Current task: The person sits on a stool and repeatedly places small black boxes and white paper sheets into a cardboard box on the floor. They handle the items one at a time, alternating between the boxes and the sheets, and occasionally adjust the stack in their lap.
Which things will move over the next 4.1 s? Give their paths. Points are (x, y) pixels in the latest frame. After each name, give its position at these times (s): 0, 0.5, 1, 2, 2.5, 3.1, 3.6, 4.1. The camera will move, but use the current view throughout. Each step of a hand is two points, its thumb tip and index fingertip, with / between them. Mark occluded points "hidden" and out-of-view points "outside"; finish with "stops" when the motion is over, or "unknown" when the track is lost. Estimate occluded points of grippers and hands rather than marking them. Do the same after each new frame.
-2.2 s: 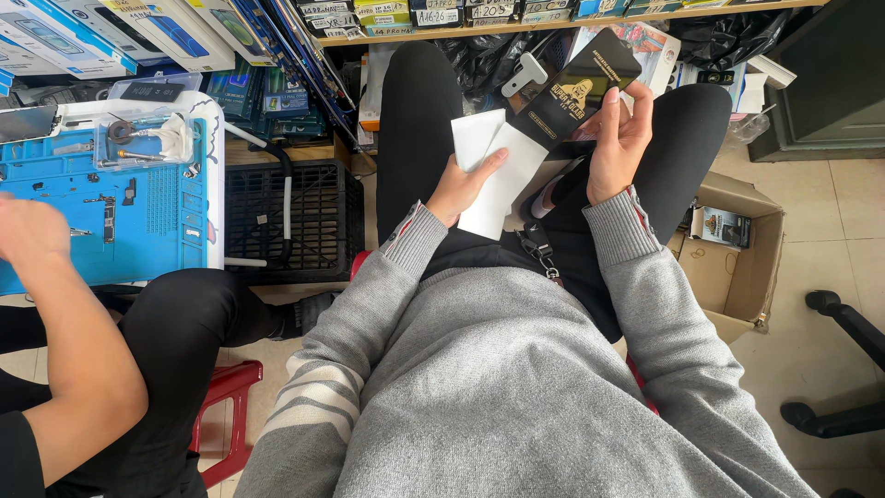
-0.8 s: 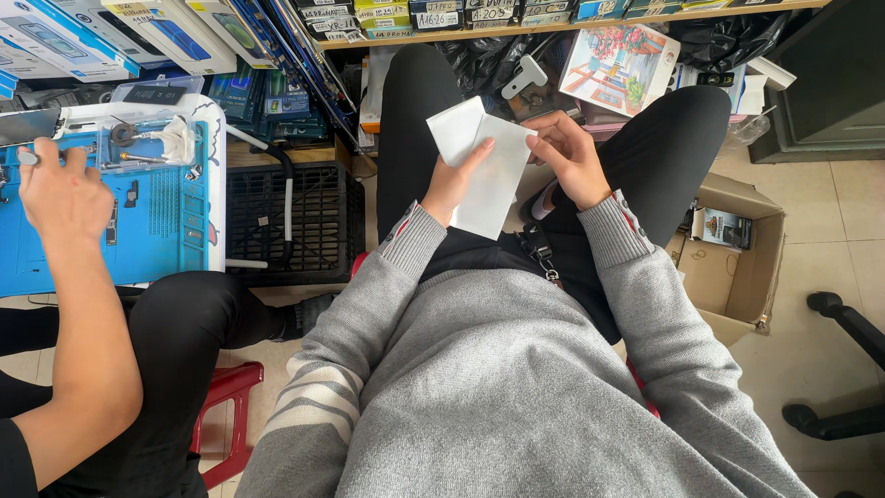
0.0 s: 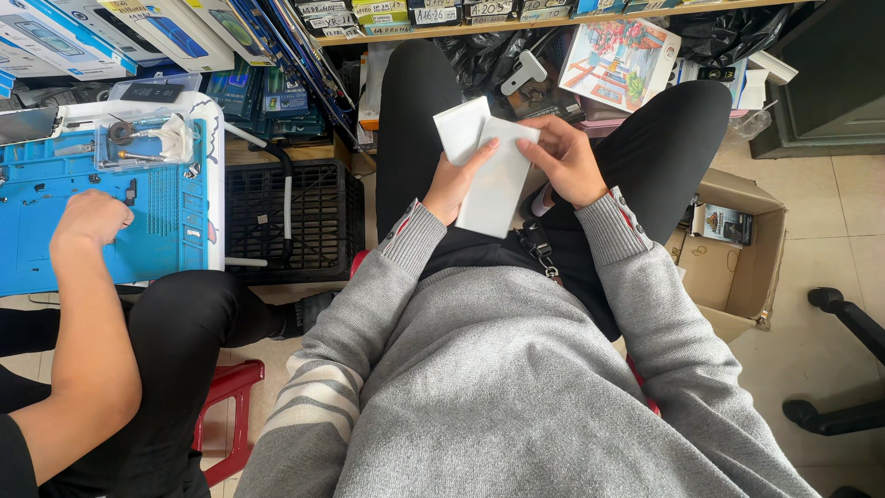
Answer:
white paper sleeve: (498, 177) (520, 137) (599, 84) (670, 271) (678, 267) stops
white paper sleeve: (460, 127) (470, 144) (477, 164) (478, 162) (487, 166) (498, 171) (504, 172) (508, 175)
left hand: (497, 149)/(500, 143) (505, 161)/(503, 148) (493, 142)/(504, 137) (486, 140)/(503, 138) (500, 141)/(517, 139) (509, 146)/(528, 155) (498, 136)/(533, 151) (504, 140)/(538, 158)
right hand: (524, 143)/(521, 126) (542, 124)/(540, 121) (603, 100)/(599, 82) (675, 281)/(663, 284) (770, 130)/(758, 135) (527, 131)/(534, 121) (539, 132)/(542, 128) (563, 110)/(559, 113)

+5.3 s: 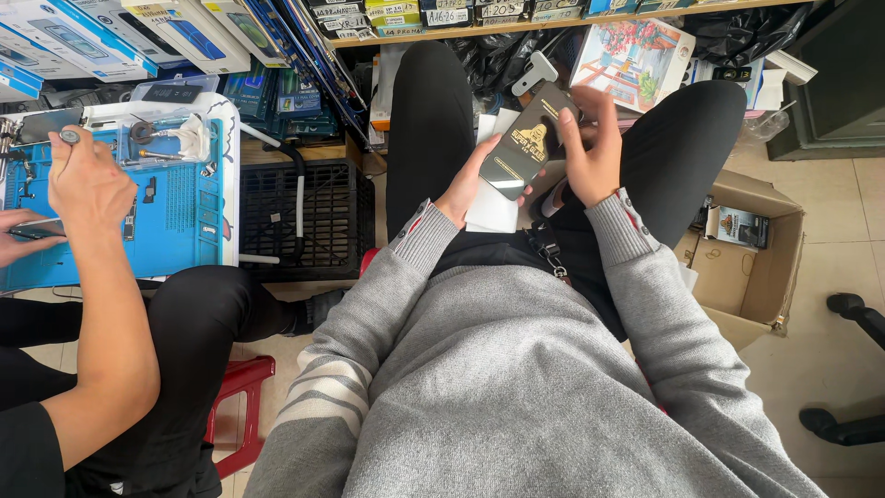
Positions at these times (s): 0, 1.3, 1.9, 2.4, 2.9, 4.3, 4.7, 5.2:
white paper sleeve: (492, 205) (488, 195) (487, 196) (472, 185) (487, 198) (479, 193) (492, 201) (516, 178)
white paper sleeve: hidden (457, 117) (459, 118) (426, 120) (457, 118) (453, 118) (471, 123) (486, 143)
black screen protector with gold logo: (530, 141) (503, 117) (506, 122) (472, 109) (506, 122) (498, 117) (521, 130) (617, 77)
left hand: (495, 135)/(534, 148) (465, 124)/(499, 126) (468, 125)/(509, 132) (438, 122)/(473, 117) (465, 123)/(512, 130) (463, 123)/(504, 124) (482, 131)/(523, 137) (519, 165)/(515, 161)
right hand: (561, 116)/(573, 93) (503, 169)/(500, 127) (520, 149)/(521, 107) (486, 193)/(473, 160) (537, 136)/(538, 98) (498, 184)/(485, 160) (539, 133)/(540, 137) (625, 92)/(617, 99)

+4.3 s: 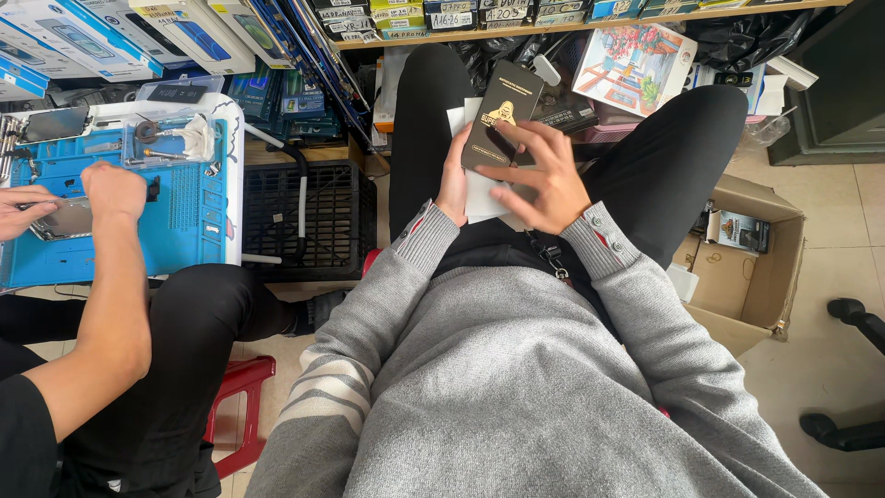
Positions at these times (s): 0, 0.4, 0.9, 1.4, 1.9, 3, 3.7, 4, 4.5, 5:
white paper sleeve: (481, 195) (494, 202) (518, 180) stops
white paper sleeve: (455, 120) (473, 125) (488, 145) (488, 145) (488, 144) stops
black screen protector with gold logo: (501, 119) (523, 132) (619, 81) (607, 81) (605, 81) (596, 84) (587, 87) (589, 89) (563, 102) (560, 109)
left hand: (466, 125)/(506, 126) (484, 133)/(525, 139) (520, 167)/(517, 163) (523, 170)/(521, 161) (521, 166)/(519, 162) (521, 167)/(518, 160) stops
right hand: (500, 186)/(487, 161) (541, 136)/(542, 139) (627, 96)/(619, 102) (617, 97)/(614, 100) (615, 96)/(611, 104) (609, 99)/(607, 111) (600, 101)/(597, 109) (601, 101)/(597, 108) (571, 117)/(571, 110) (570, 123)/(595, 78)

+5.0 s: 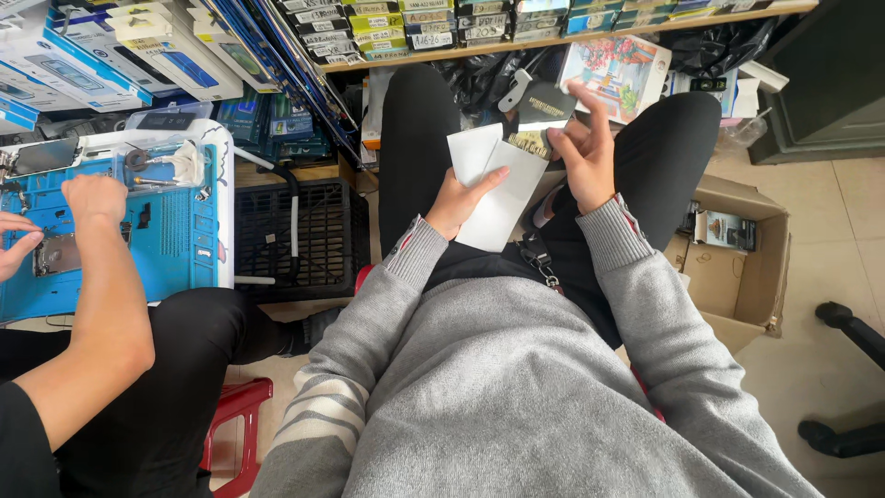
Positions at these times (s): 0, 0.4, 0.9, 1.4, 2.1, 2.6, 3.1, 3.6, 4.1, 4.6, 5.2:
white paper sleeve: (501, 196) (487, 188) (508, 165) (663, 102) (696, 282) (677, 280) stops
white paper sleeve: (472, 152) (456, 143) (474, 163) (474, 181) (475, 181) (482, 183) (496, 197) (505, 200) (507, 201) (492, 194) (488, 216)
black screen protector with gold logo: hidden hidden hidden hidden hidden hidden hidden (535, 141) (559, 130) (545, 148) (519, 155)
left hand: (505, 176)/(506, 167) (492, 161)/(496, 156) (505, 173)/(506, 161) (494, 167)/(498, 158) (493, 163)/(498, 156) (478, 150)/(505, 154) (476, 148)/(526, 178) (491, 154)/(539, 194) (495, 155)/(542, 202) (488, 149)/(524, 164) (485, 149)/(523, 164)
right hand: (551, 135)/(572, 91) (520, 161)/(522, 136) (535, 143)/(540, 123) (650, 117)/(653, 99) (690, 286)/(684, 294) (761, 155)/(755, 161) (517, 156)/(517, 150) (549, 136)/(541, 144) (598, 107)/(591, 106) (585, 116)/(579, 115) (527, 146)/(537, 98)

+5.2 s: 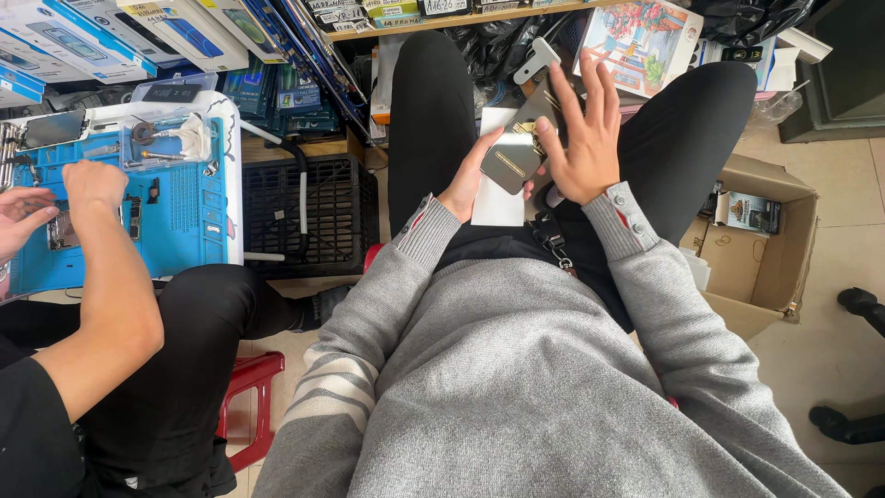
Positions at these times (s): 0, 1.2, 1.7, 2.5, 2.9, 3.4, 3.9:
white paper sleeve: (498, 196) (494, 191) (492, 189) (477, 176) (493, 188) (498, 185) (508, 168)
black screen protector with gold logo: (532, 133) (517, 119) (510, 118) (475, 105) (505, 114) (539, 117) (596, 64)
left hand: (496, 126)/(536, 142) (477, 118)/(520, 131) (470, 118)/(514, 126) (441, 115)/(486, 110) (467, 116)/(515, 125) (488, 124)/(527, 135) (521, 145)/(541, 146)
right hand: (541, 123)/(553, 71) (529, 143)/(524, 102) (524, 145)/(523, 98) (499, 179)/(485, 154) (541, 127)/(541, 93) (575, 102)/(570, 113) (637, 74)/(625, 71)

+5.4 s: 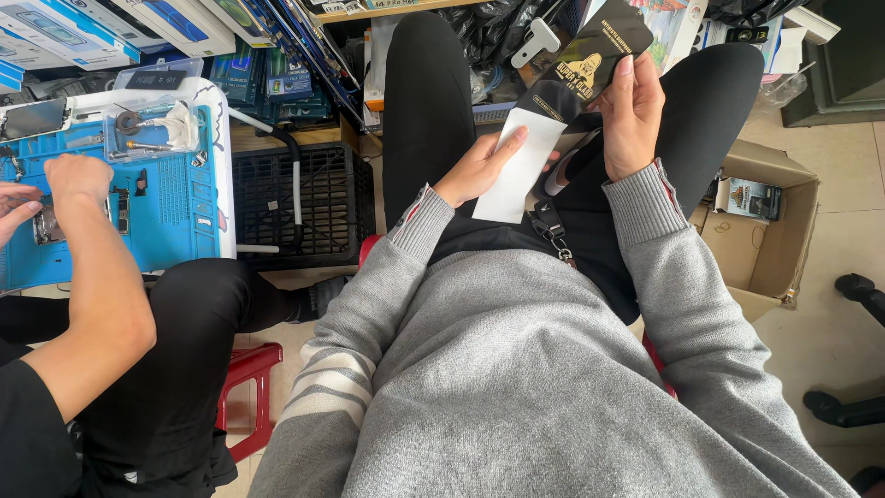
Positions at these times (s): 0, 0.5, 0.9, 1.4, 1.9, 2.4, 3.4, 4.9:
white paper sleeve: (519, 166) (517, 164) (517, 160) (513, 133) (669, 48) (811, 150) (687, 247) (678, 246)
black screen protector with gold logo: (585, 69) (569, 76) (550, 80) hidden hidden hidden hidden hidden
left hand: (523, 132)/(550, 142) (525, 131)/(552, 140) (524, 123)/(548, 129) (508, 97)/(527, 103) (544, 41)/(562, 59) (852, 168)/(844, 186) (726, 161)/(731, 150) (721, 155)/(721, 164)
right hand: (630, 60)/(610, 44) (603, 72)/(591, 57) (582, 85)/(580, 61) (547, 108)/(548, 93) (693, 59)/(693, 60) (828, 167)/(818, 164) (682, 259)/(715, 262) (685, 248)/(685, 230)

